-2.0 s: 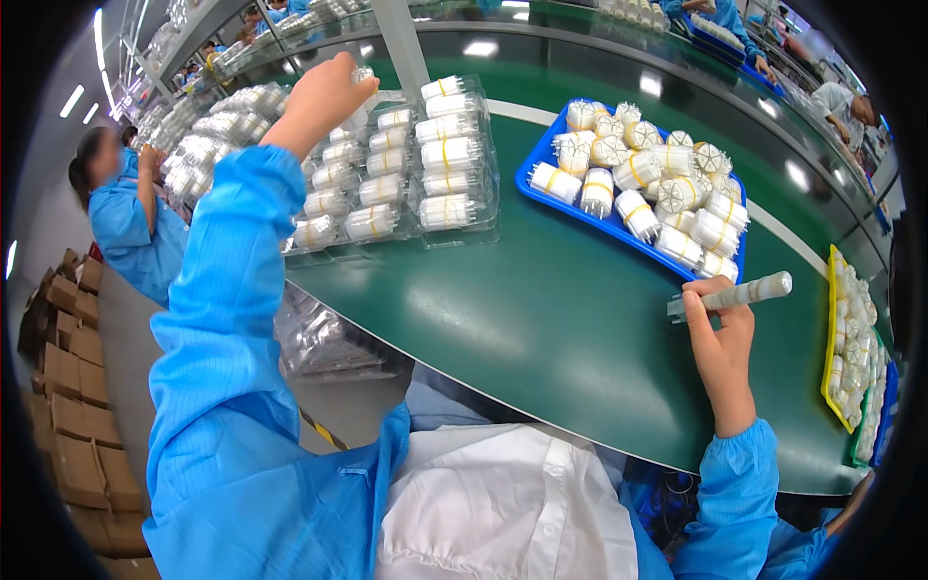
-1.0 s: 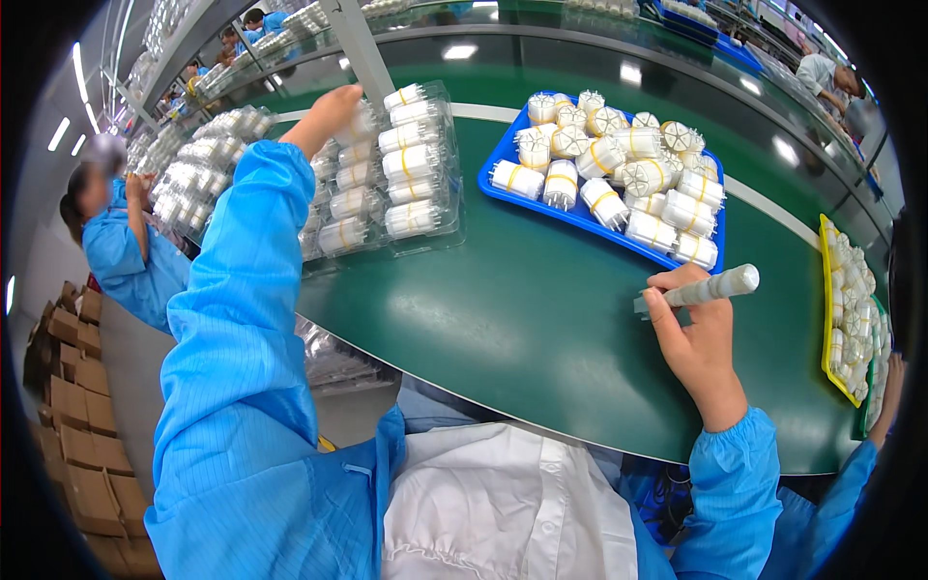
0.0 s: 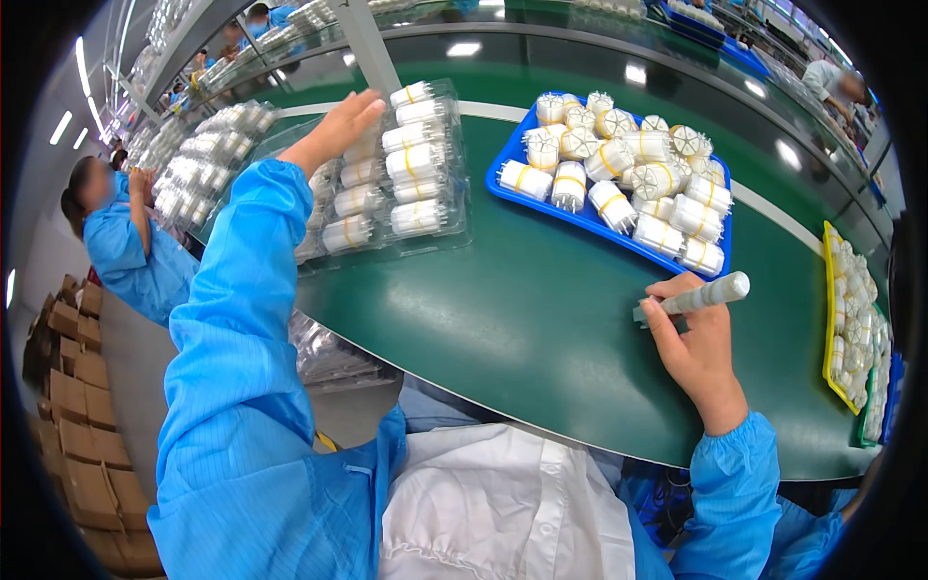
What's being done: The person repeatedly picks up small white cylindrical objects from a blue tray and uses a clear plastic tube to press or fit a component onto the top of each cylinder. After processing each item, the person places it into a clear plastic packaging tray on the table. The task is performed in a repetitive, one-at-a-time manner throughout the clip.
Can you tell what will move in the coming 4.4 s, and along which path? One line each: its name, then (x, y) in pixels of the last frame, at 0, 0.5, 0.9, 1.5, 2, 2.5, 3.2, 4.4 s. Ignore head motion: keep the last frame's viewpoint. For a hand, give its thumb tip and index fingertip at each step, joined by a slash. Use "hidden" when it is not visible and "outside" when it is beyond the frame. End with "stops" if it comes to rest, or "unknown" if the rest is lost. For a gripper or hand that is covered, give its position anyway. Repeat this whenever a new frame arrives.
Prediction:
clear plastic tube tool: (695, 297) (679, 283) (727, 274) (735, 272) (737, 267) (744, 266) (731, 266) (730, 262)
white cylinder with yellow band: (655, 180) (655, 180) (654, 207) (639, 294) (637, 292) (640, 292) (642, 295) hidden
left hand: (380, 110)/(376, 95) (635, 180)/(636, 142) (649, 221)/(662, 181) (642, 324)/(656, 273) (638, 314)/(651, 257) (639, 318)/(651, 257) (636, 315)/(657, 254) (578, 209)/(607, 183)
right hand: (647, 304)/(654, 301) (638, 298)/(650, 297) (672, 281)/(677, 273) (677, 278)/(681, 269) (681, 271)/(682, 265) (686, 270)/(686, 263) (678, 272)/(679, 268) (676, 266)/(677, 261)

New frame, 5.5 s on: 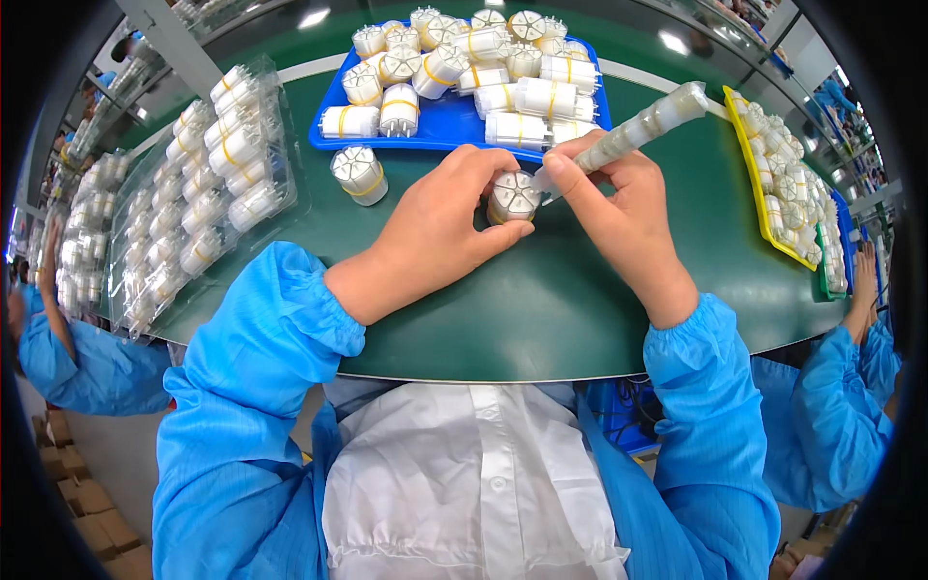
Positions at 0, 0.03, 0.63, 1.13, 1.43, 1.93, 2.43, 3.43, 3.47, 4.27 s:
clear plastic tube tool: (622, 139) (624, 141) (628, 137) (619, 146) (616, 140) (618, 138) (617, 137) (609, 151) (609, 152) (606, 160)
white cylinder with yellow band: (360, 175) (360, 175) (360, 175) (360, 175) (360, 175) (360, 175) (360, 175) (363, 162) (360, 162) (183, 137)
white cylinder with yellow band: (512, 199) (512, 199) (509, 198) (511, 198) (512, 201) (511, 200) (511, 201) (336, 234) (331, 235) (179, 192)
left hand: (514, 227)/(514, 166) (515, 226)/(514, 165) (521, 222)/(514, 163) (519, 218)/(517, 160) (523, 223)/(518, 153) (519, 225)/(514, 147) (514, 227)/(519, 148) (372, 185)/(343, 148) (371, 183)/(341, 149) (173, 128)/(175, 143)
right hand: (549, 163)/(552, 154) (548, 164)/(552, 155) (561, 157)/(560, 162) (551, 163)/(553, 158) (547, 164)/(549, 159) (548, 162)/(549, 155) (552, 159)/(551, 151) (547, 169)/(549, 170) stops

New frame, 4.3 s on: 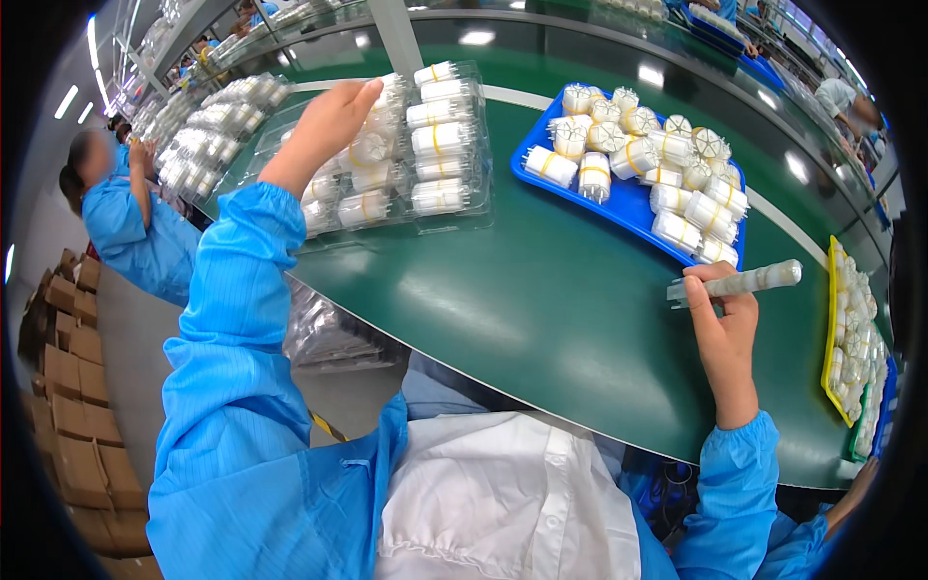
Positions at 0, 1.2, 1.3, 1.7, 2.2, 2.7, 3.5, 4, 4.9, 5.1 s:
clear plastic tube tool: (737, 283) (755, 275) (751, 274) (740, 272) (742, 274) (742, 274) (752, 267) (742, 265) (738, 267) (738, 271)
white cylinder with yellow band: (634, 158) (654, 291) (653, 293) (653, 291) (660, 294) (660, 295) (665, 295) (665, 293) hidden hidden
left hand: (377, 86)/(365, 99) (651, 322)/(674, 260) (651, 323)/(674, 257) (644, 315)/(666, 261) (652, 314)/(676, 251) (652, 316)/(675, 249) (648, 317)/(683, 251) (649, 312)/(688, 253) (625, 207)/(600, 194) (624, 214)/(597, 204)
right hand: (689, 280)/(691, 280) (703, 273)/(700, 266) (698, 274)/(698, 267) (688, 276)/(689, 267) (690, 276)/(693, 266) (691, 276)/(693, 267) (706, 269)/(703, 261) (696, 272)/(691, 264) (689, 272)/(690, 264) (688, 274)/(689, 266)

